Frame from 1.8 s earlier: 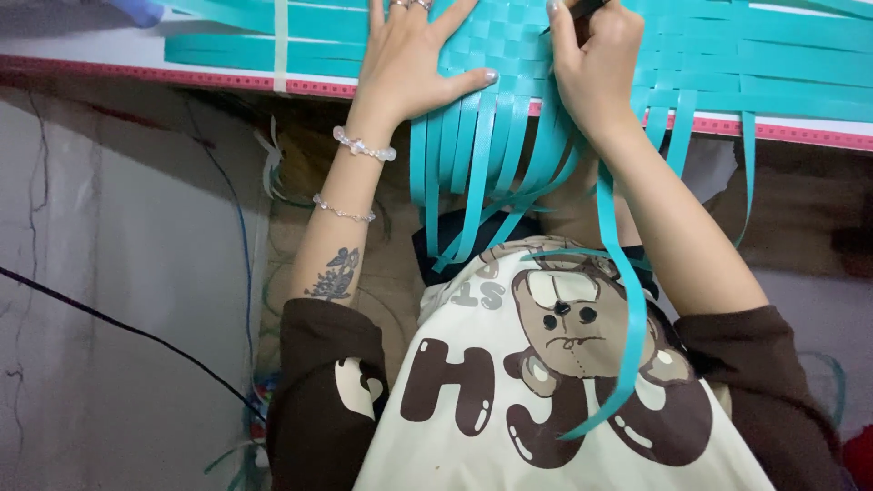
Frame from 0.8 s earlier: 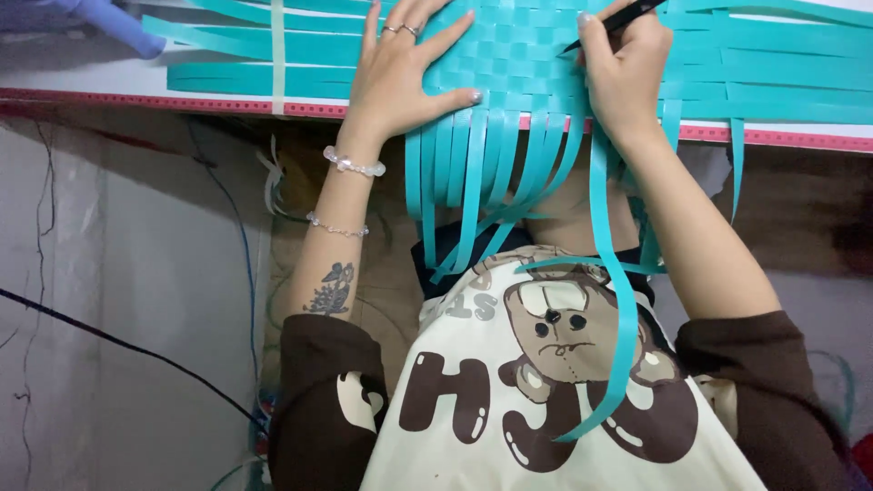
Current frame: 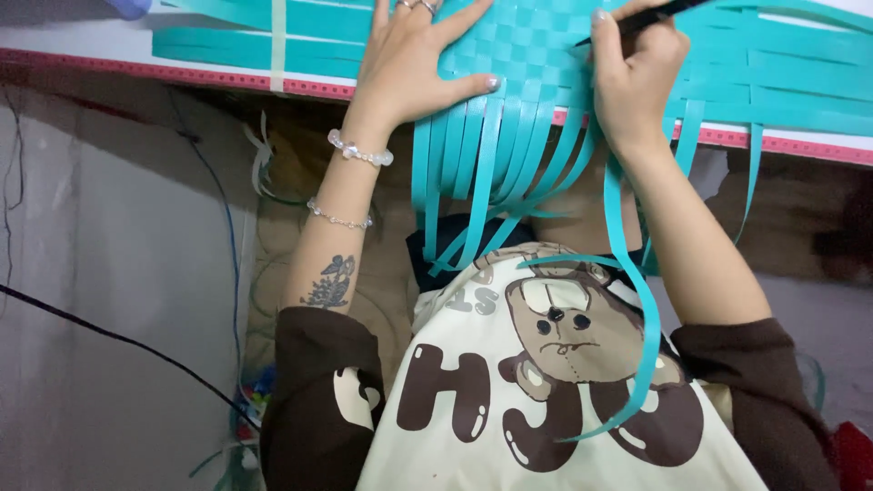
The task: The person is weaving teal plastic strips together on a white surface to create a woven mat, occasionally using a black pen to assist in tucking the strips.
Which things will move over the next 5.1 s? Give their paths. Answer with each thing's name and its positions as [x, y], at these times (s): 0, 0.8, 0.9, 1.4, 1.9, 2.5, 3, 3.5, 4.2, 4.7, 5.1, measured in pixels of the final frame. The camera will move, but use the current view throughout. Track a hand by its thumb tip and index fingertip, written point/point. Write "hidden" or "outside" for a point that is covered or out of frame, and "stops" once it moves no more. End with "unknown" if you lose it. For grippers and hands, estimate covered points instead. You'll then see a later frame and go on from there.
black pen: [641, 18] outside outside outside [635, 2] outside [688, 9] [678, 24] outside outside outside
right hand: [603, 11]/[603, 41] outside/[602, 21] outside/[603, 21] outside/[631, 32] outside/[614, 26] outside/[664, 22] [648, 8]/[650, 35] [644, 21]/[653, 46] outside/[666, 14] outside outside

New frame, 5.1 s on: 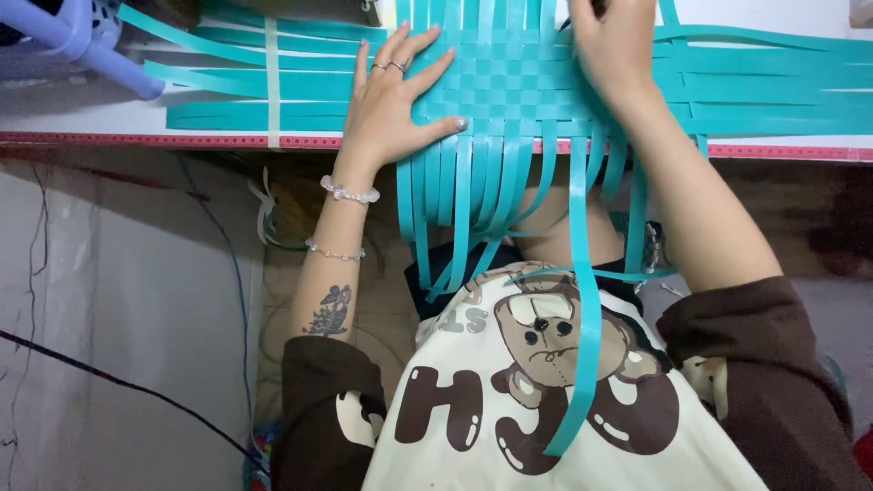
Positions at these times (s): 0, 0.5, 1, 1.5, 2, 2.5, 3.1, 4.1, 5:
black pen: [597, 7] [646, 40] [640, 40] [613, 43] [630, 54] [611, 76] [669, 68] [605, 70] [598, 22]
left hand: [467, 124]/[456, 54] [468, 123]/[457, 53] [467, 121]/[457, 51] [467, 120]/[455, 49] [467, 123]/[458, 53] [467, 121]/[456, 51] [566, 152]/[575, 95] [558, 145]/[558, 90] [557, 145]/[552, 98]
right hand: outside/[579, 12] [615, 48]/[622, 66] [616, 38]/[620, 70] [590, 40]/[602, 70] [584, 66]/[590, 88] [563, 90]/[575, 108] [615, 64]/[617, 84] [569, 68]/[576, 82] outside/[581, 38]

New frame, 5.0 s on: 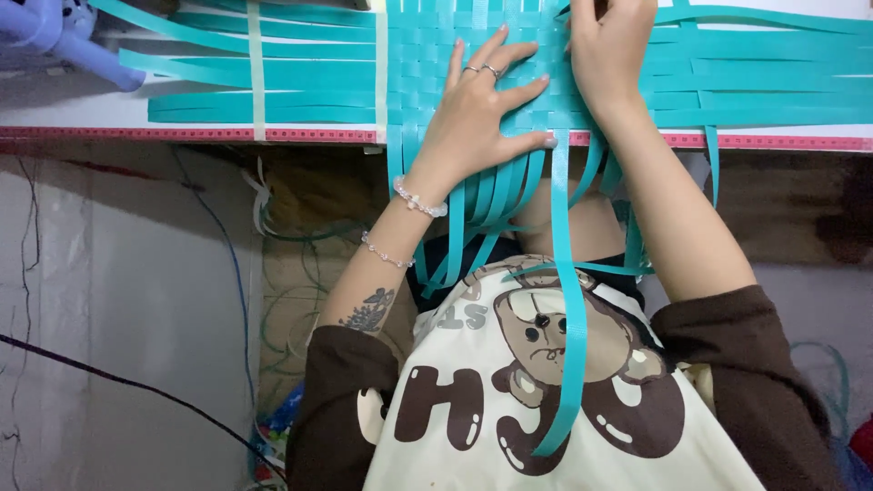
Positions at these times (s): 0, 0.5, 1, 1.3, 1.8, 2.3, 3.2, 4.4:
black pen: [597, 5] [600, 12] [594, 12] [669, 22] [621, 28] [628, 24] [678, 38] [669, 35]
left hand: [553, 138]/[549, 88] [563, 120]/[565, 4] [559, 121]/outside [557, 124]/[553, 12] [557, 126]/[561, 19] [559, 126]/[565, 23] [584, 125]/[587, 26] [587, 132]/[588, 28]
right hand: outside/[580, 22] outside/[599, 19] outside/[587, 20] outside/[637, 42] [587, 30]/[591, 42] [590, 26]/[593, 47] [634, 41]/[642, 59] [621, 36]/[624, 56]

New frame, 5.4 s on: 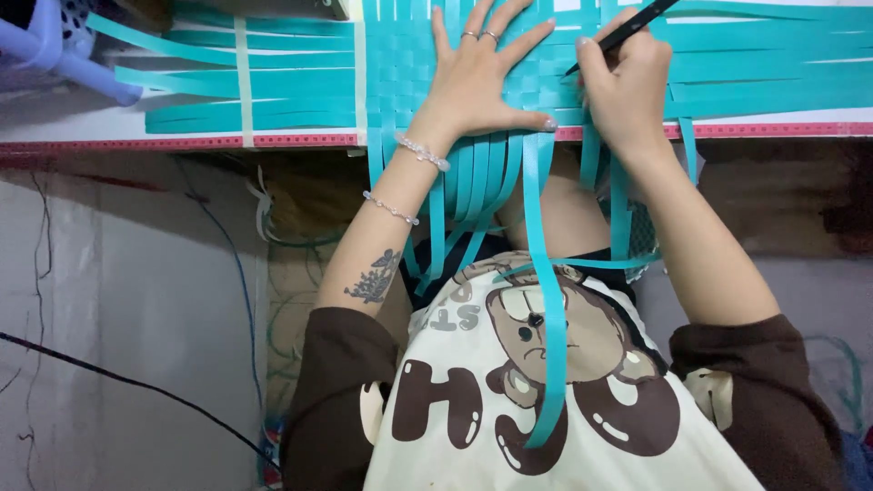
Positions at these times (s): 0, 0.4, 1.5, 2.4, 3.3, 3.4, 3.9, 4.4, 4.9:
black pen: [626, 30] [628, 26] [633, 61] outside [622, 48] [614, 52] [708, 34] [690, 30] [613, 46]
left hand: [558, 127]/[554, 23] [558, 125]/[555, 22] [559, 128]/[557, 22] [561, 129]/[563, 25] [562, 128]/[566, 32] [560, 128]/[568, 34] [563, 129]/[578, 46] stops
right hand: [580, 35]/[584, 54] [581, 35]/[587, 56] [589, 66]/[594, 80] outside/[587, 14] [584, 62]/[592, 72] [580, 65]/[589, 72] [656, 45]/[658, 66] [646, 42]/[652, 60] [589, 52]/[601, 60]

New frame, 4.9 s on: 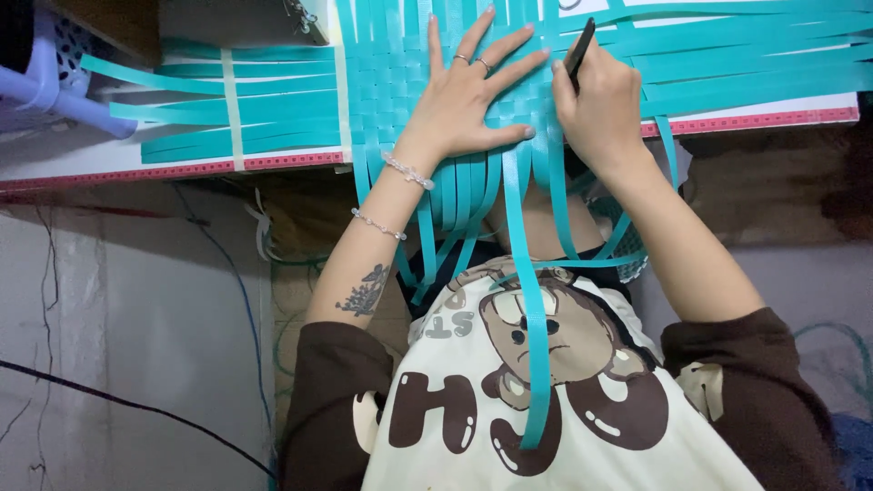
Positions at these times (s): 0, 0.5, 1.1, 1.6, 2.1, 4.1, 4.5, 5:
black pen: [578, 53] [599, 3] [612, 5] [568, 45] [661, 48] [694, 7] [668, 20] [598, 25]
left hand: [538, 133]/[548, 53] [539, 133]/[535, 45] [538, 134]/[534, 47] [539, 133]/[534, 46] [550, 138]/[544, 42] [557, 126]/[551, 39] [571, 137]/[563, 32] [570, 132]/[572, 40]
right hand: [556, 60]/[569, 66] [577, 8]/[592, 27] [584, 11]/[596, 37] [550, 56]/[566, 60] [602, 55]/[613, 68] outside/[697, 20] [650, 18]/[669, 34] [575, 34]/[594, 38]

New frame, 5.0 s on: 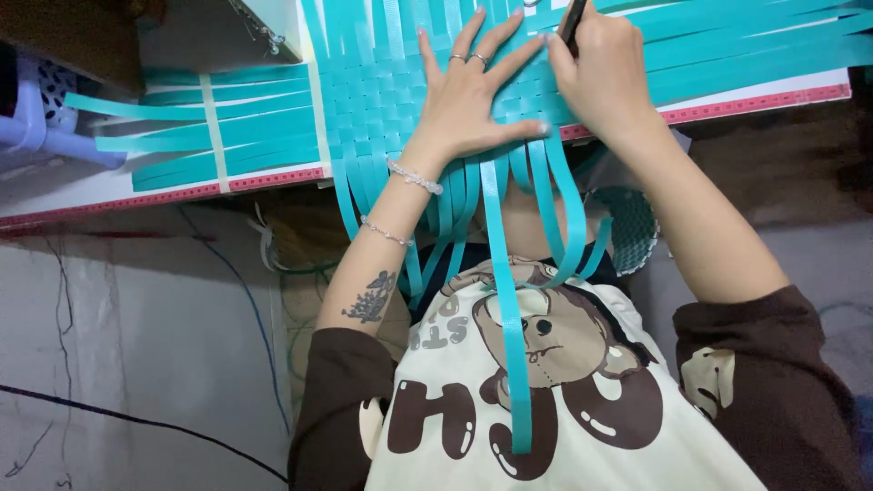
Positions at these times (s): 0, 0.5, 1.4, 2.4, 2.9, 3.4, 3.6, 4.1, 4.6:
black pen: [572, 22] [573, 20] [667, 91] [649, 269] [646, 265] stops
left hand: [549, 133]/[545, 40] [556, 131]/[545, 41] [558, 148]/[538, 52] [386, 199]/[330, 155] [400, 198]/[360, 164] [436, 210]/[381, 166] [440, 208]/[386, 166] [464, 223]/[420, 172] [483, 221]/[438, 176]
right hand: [549, 33]/[568, 35] [541, 38]/[552, 42] [628, 98]/[618, 129] [650, 258]/[618, 265] [646, 252]/[615, 264] [649, 252]/[614, 257] [650, 252]/[614, 256] [644, 253]/[614, 263] [644, 253]/[612, 263]

